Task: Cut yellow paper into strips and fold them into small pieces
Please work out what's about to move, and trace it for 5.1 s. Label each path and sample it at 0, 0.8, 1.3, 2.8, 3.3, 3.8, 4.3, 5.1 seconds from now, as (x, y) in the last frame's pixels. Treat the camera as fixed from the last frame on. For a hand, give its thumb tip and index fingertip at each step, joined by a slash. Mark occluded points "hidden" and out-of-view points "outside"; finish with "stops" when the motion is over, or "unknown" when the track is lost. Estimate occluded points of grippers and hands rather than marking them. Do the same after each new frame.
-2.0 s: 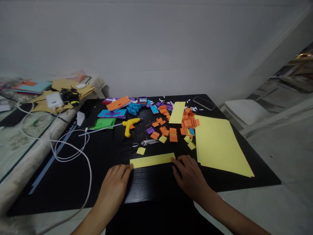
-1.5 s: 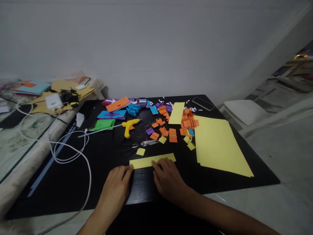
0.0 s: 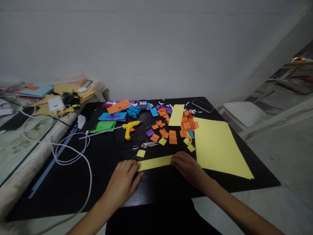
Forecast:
folded yellow paper strip: (155, 163) (150, 146) (154, 162) (142, 177) (139, 173) (138, 169) (134, 168) (133, 169)
left hand: (141, 173)/(140, 169) (148, 147)/(148, 152) (149, 142)/(148, 147) (152, 148)/(156, 156) (154, 150)/(153, 154) (155, 155)/(149, 148) (153, 151)/(150, 153) (153, 149)/(151, 146)
right hand: (173, 163)/(170, 164) (171, 122)/(161, 128) (150, 148)/(151, 149) (151, 148)/(152, 147) (152, 145)/(152, 143) (152, 144)/(152, 141) (151, 148)/(152, 149) (153, 144)/(154, 143)

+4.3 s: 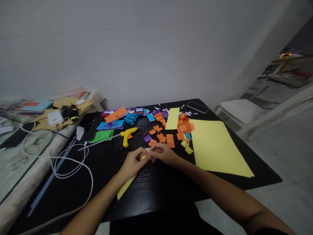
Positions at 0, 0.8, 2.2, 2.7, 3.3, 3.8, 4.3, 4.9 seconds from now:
folded yellow paper strip: (132, 176) (132, 177) (144, 178) (151, 182) (159, 180) (165, 177) (167, 174) (167, 173)
left hand: (150, 156)/(148, 159) (150, 154)/(149, 151) (149, 153)/(151, 149) (151, 155)/(147, 150) (150, 155)/(149, 149) (149, 155)/(149, 150) stops
right hand: (148, 154)/(149, 154) (150, 150)/(151, 148) (151, 149)/(151, 146) (149, 152)/(150, 149) stops

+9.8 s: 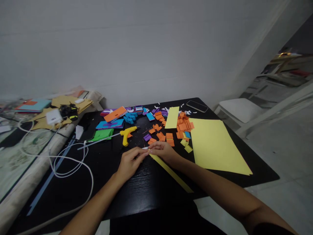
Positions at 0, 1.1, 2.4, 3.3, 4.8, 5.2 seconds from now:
folded yellow paper strip: (170, 171) (169, 171) (165, 170) (149, 160) (138, 169) (138, 168)
left hand: (147, 154)/(150, 152) (144, 151)/(145, 153) (144, 151)/(144, 156) (136, 144)/(140, 147) (148, 157)/(149, 163) (148, 157)/(147, 164)
right hand: (149, 152)/(148, 149) (149, 151)/(148, 149) (147, 152)/(147, 160) (147, 161)/(149, 166) (148, 157)/(150, 154) (147, 156)/(149, 154)

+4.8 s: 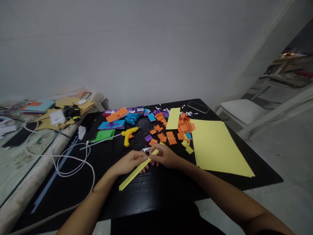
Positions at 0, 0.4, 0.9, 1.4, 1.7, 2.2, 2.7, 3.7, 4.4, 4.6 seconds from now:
folded yellow paper strip: (139, 169) (140, 169) (137, 173) (138, 180) (136, 181) (135, 180) (133, 177) stops
left hand: (149, 157)/(150, 164) (150, 158)/(148, 164) (150, 156)/(147, 161) stops
right hand: (150, 157)/(151, 155) (149, 157)/(150, 154) (151, 150)/(154, 147) (149, 153)/(151, 151) (149, 154)/(150, 152) (149, 156)/(148, 152) (149, 156)/(148, 152) (149, 156)/(149, 153) (149, 157)/(150, 155) (149, 157)/(149, 156)

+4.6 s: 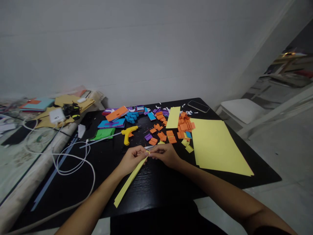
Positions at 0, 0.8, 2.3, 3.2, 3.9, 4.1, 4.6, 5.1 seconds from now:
folded yellow paper strip: (132, 178) (132, 180) (132, 182) (135, 185) (135, 181) (134, 180) (131, 176) (132, 177)
right hand: (149, 156)/(149, 154) (149, 157)/(149, 156) (148, 157)/(149, 161) (151, 159)/(151, 161) (151, 154)/(152, 158) (151, 154)/(151, 158) (150, 153)/(151, 155) (149, 152)/(151, 154)

